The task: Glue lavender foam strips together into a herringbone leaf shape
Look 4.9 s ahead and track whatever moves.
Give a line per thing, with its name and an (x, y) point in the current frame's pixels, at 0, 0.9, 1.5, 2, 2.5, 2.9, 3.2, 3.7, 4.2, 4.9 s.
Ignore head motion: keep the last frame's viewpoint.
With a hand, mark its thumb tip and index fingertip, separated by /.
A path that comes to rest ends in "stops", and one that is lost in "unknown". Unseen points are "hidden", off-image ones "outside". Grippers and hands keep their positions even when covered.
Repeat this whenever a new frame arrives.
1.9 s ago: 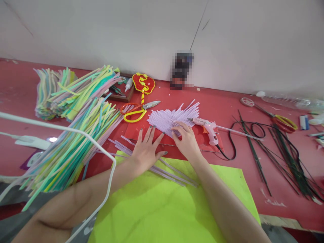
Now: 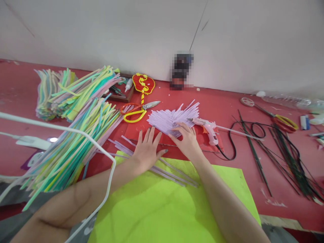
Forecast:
pink hot glue gun: (208, 128) (208, 128) (209, 126) (209, 128) (211, 127) (212, 126) (225, 116) (222, 125) stops
left hand: (164, 148)/(159, 132) (161, 144)/(154, 129) (154, 131)/(154, 126) (147, 125)/(149, 124) (150, 125)/(154, 122) (160, 133)/(163, 121) (159, 131)/(162, 120) (155, 128)/(160, 123) (152, 131)/(160, 131) (151, 131)/(159, 130)
right hand: (171, 134)/(171, 131) (169, 136)/(167, 131) (203, 124)/(201, 123) (206, 128)/(208, 133) unknown

